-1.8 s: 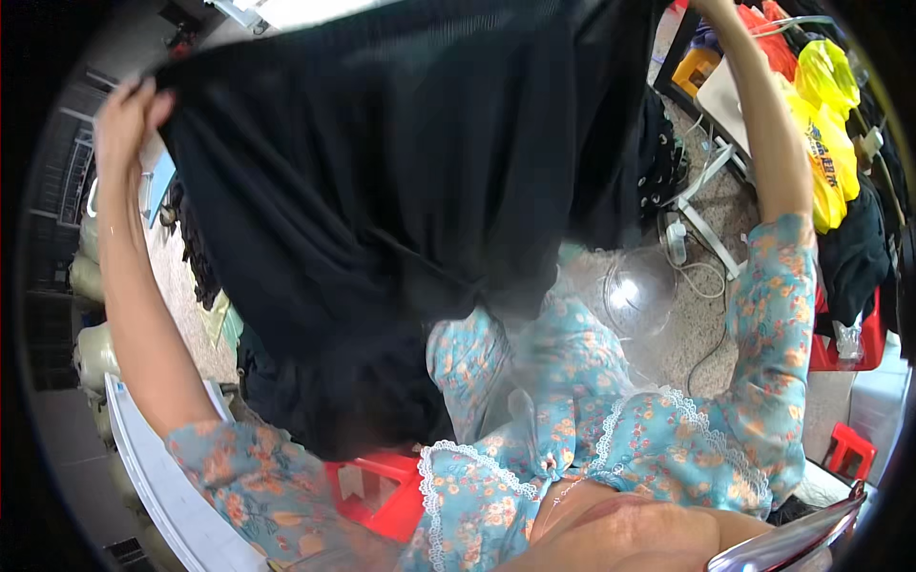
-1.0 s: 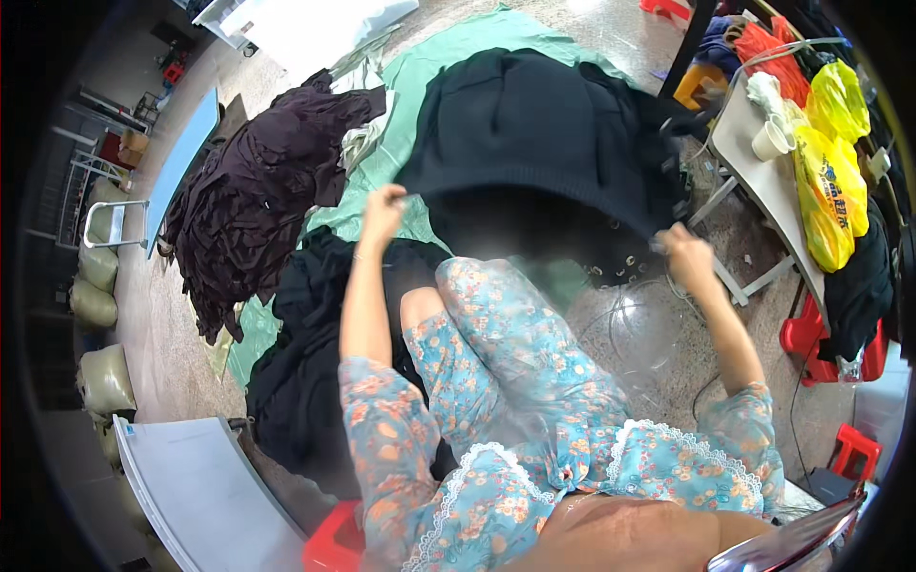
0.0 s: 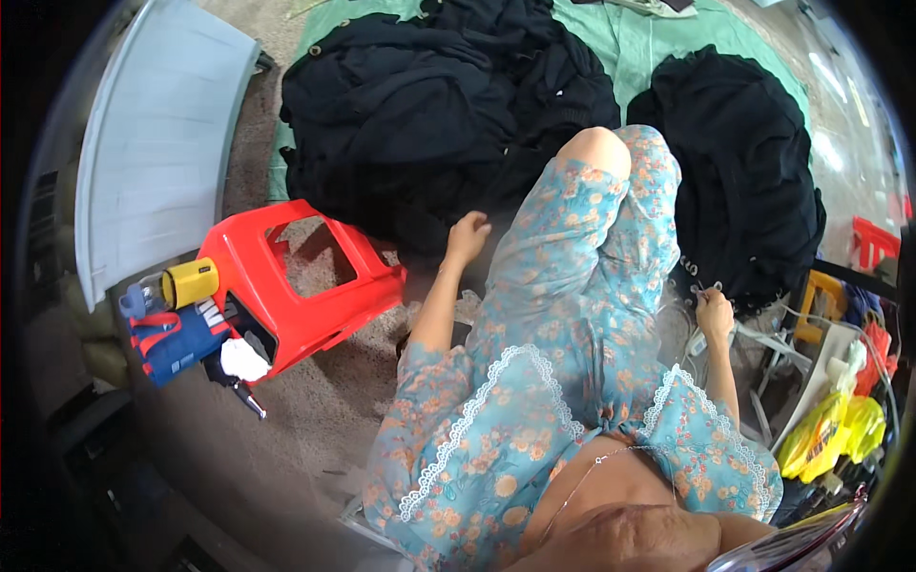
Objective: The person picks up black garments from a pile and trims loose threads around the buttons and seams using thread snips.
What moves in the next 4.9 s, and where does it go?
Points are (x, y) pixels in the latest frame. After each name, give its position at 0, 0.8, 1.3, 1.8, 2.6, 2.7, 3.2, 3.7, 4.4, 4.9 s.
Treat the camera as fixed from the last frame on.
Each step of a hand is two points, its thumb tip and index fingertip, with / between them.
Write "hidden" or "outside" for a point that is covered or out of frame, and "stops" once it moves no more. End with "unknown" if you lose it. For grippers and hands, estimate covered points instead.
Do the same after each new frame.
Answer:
black knit garment: hidden (498, 110) (495, 103) (473, 66) (613, 215) (614, 217) (616, 222) (603, 208) (617, 205) (616, 202)
metal thread snips: (701, 292) hidden hidden (822, 214) hidden hidden hidden hidden (550, 234) (541, 223)
left hand: (489, 227)/(485, 219) (514, 78)/(511, 78) unknown
right hand: (701, 294)/(704, 296) (710, 324)/(708, 328) (528, 166)/(564, 118) (780, 196)/(779, 169) (666, 274)/(686, 262) (663, 276)/(684, 264) (692, 266)/(698, 261) (694, 206)/(699, 202) (565, 219)/(543, 252) (548, 220)/(535, 253)

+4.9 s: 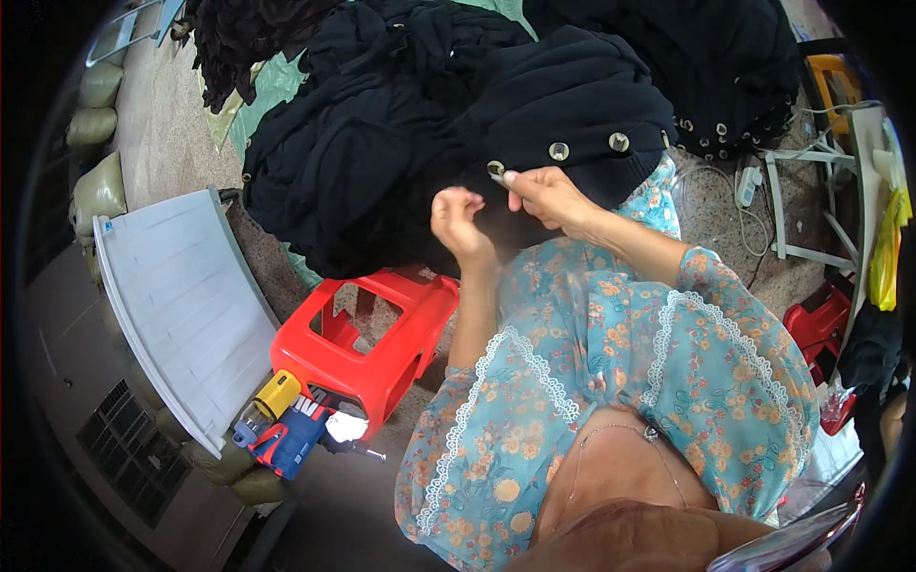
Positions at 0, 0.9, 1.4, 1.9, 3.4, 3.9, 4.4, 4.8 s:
metal thread snips: (504, 182) (537, 153) (531, 159) (526, 187) (517, 205) (597, 170) (587, 156) (587, 158)
left hand: (444, 190)/(460, 197) (508, 183)/(493, 176) (494, 186)/(490, 185) (493, 187)/(490, 187) (454, 190)/(458, 201) (556, 166)/(550, 156) (558, 183)/(547, 173) (541, 178)/(540, 175)
right hand: (508, 175)/(517, 210) (523, 156)/(515, 153) (519, 161)/(516, 161) (529, 174)/(522, 208) (520, 188)/(520, 219) (581, 165)/(583, 189) (568, 157)/(585, 179) (570, 161)/(589, 184)

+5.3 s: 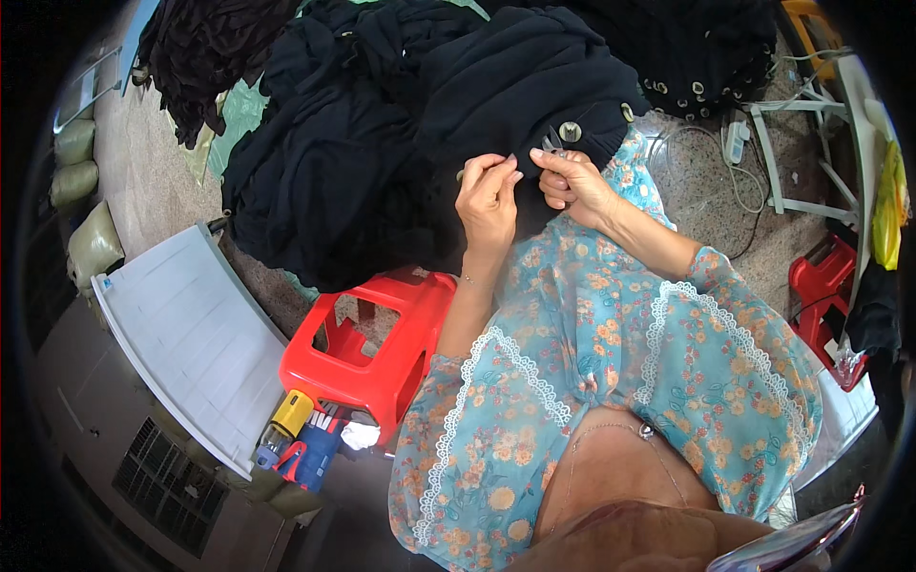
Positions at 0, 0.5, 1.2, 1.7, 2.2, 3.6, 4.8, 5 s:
metal thread snips: (552, 144) (555, 183) (531, 172) (653, 119) (592, 126) (576, 147) (564, 166) (565, 168)
left hand: (507, 168)/(510, 162) (500, 162)/(502, 166) (495, 167)/(492, 168) (419, 184)/(402, 184) (509, 140)/(502, 129) (480, 174)/(483, 180) (499, 173)/(499, 169) (502, 168)/(501, 167)
right hand: (535, 149)/(560, 170) (558, 156)/(549, 206) (541, 161)/(537, 195) (635, 115)/(616, 128) (585, 129)/(567, 144) (555, 142)/(554, 157) (533, 175)/(549, 187) (533, 179)/(549, 187)

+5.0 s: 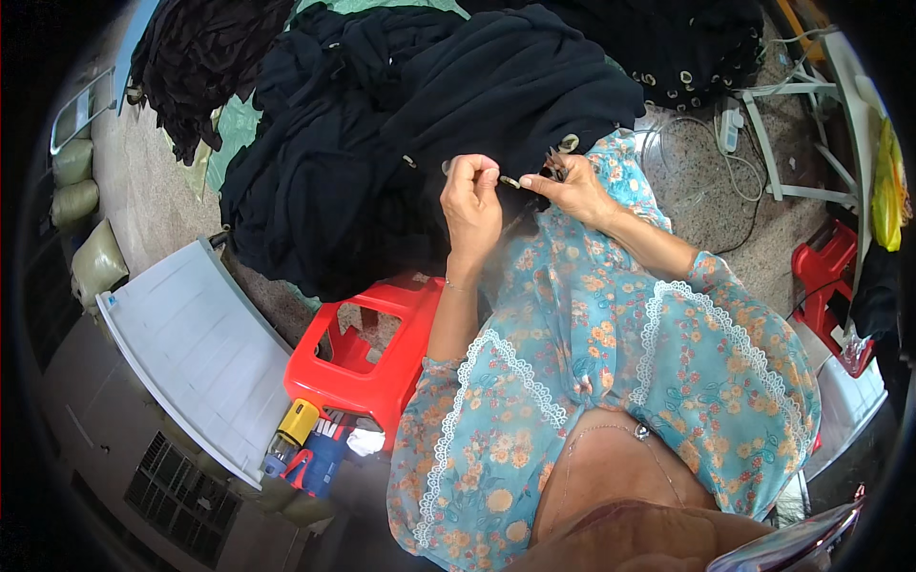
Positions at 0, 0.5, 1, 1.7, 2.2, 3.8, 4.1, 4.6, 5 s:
metal thread snips: (555, 166) (549, 159) (544, 169) (527, 200) (511, 196) (550, 189) (546, 185) (532, 189) (526, 189)
left hand: (492, 169)/(490, 169) (515, 186)/(508, 179) (504, 192)/(499, 180) (484, 178)/(489, 185) (487, 181)/(491, 187) (527, 183)/(520, 166) (520, 181)/(510, 169) (521, 194)/(503, 179) (521, 196)/(508, 180)
right hand: (523, 179)/(540, 186) (527, 171)/(535, 192) (520, 179)/(533, 198) (535, 180)/(533, 224) (517, 183)/(517, 218) (553, 180)/(548, 216) (555, 173)/(545, 209) (538, 183)/(542, 219) (531, 184)/(541, 216)

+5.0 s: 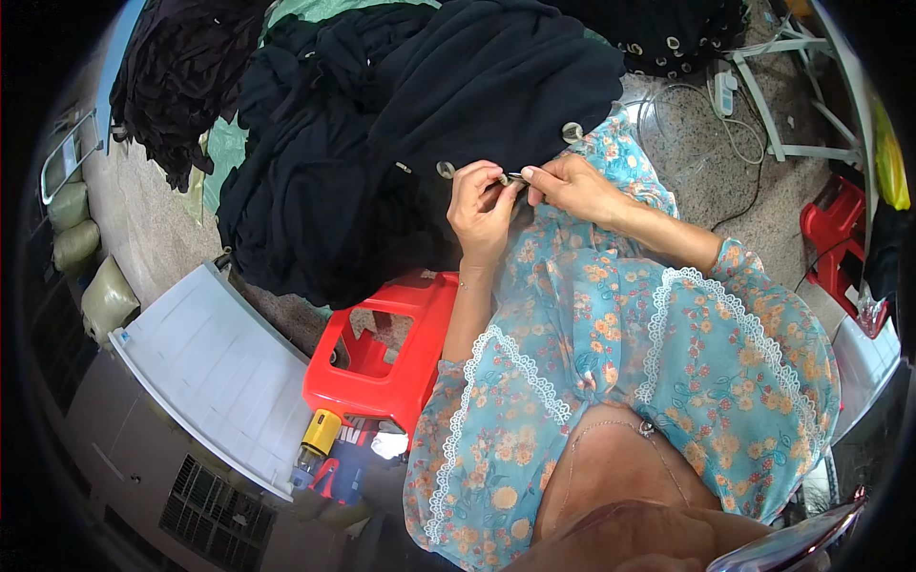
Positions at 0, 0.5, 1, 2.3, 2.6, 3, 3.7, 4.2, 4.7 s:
black knit garment: (490, 93) (490, 94) (490, 95) (486, 96) (492, 94) (486, 95) (472, 89) (494, 95) (508, 115)
metal thread snips: (518, 177) (516, 177) (519, 179) (514, 178) (517, 175) (557, 130) (575, 85) (660, 44) hidden
left hand: (514, 185)/(498, 170) (513, 184)/(497, 170) (514, 185)/(495, 171) (511, 183)/(496, 174) (513, 182)/(498, 172) (513, 180)/(490, 174) (455, 150)/(427, 132) (406, 161)/(394, 151) (381, 193)/(372, 184)
right hand: (523, 172)/(537, 203) (521, 172)/(538, 204) (520, 171)/(537, 205) (524, 185)/(538, 178) (526, 180)/(540, 177) (561, 139)/(559, 131) (556, 89)/(574, 46) (637, 45)/(641, 47) outside

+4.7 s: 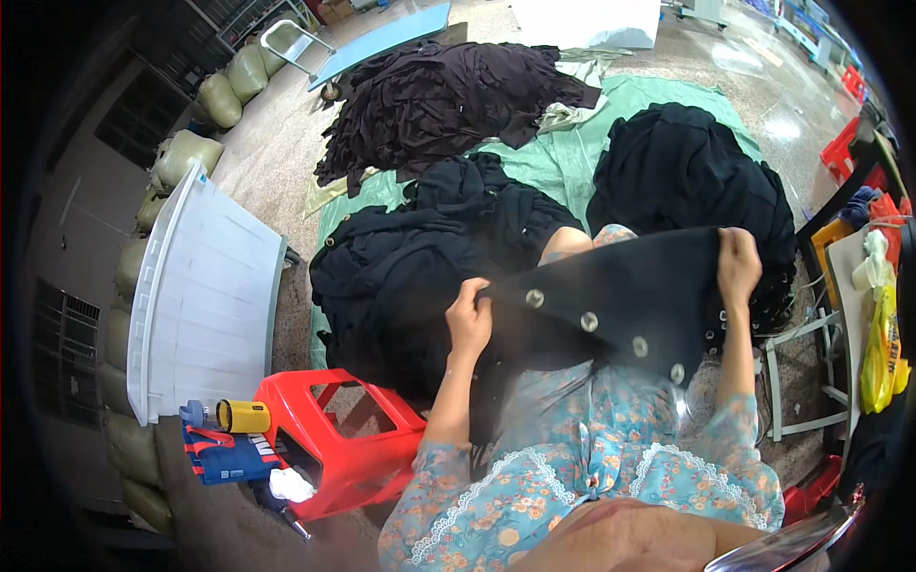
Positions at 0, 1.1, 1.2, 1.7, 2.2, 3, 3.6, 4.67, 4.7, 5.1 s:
black knit garment: (601, 300) (601, 288) (601, 287) (607, 284) (609, 282) (604, 286) (603, 294) (607, 289) stops
metal thread snips: hidden (632, 327) (630, 326) (613, 320) (595, 315) (609, 317) (560, 335) (649, 353) (651, 351) (640, 347)
left hand: (485, 298)/(487, 287) (575, 332)/(573, 315) (571, 334)/(567, 319) (554, 328)/(553, 321) (541, 316)/(540, 312) (550, 313)/(551, 316) (549, 319)/(549, 325) (614, 337)/(618, 324) (614, 338)/(617, 327) (608, 346)/(605, 325)
right hand: (725, 235)/(729, 234) (619, 317)/(616, 315) (617, 317)/(615, 316) (592, 320)/(594, 320) (588, 310)/(590, 309) (612, 323)/(602, 327) (569, 329)/(558, 349) (634, 347)/(628, 360) (635, 344)/(628, 359) (621, 339)/(617, 358)

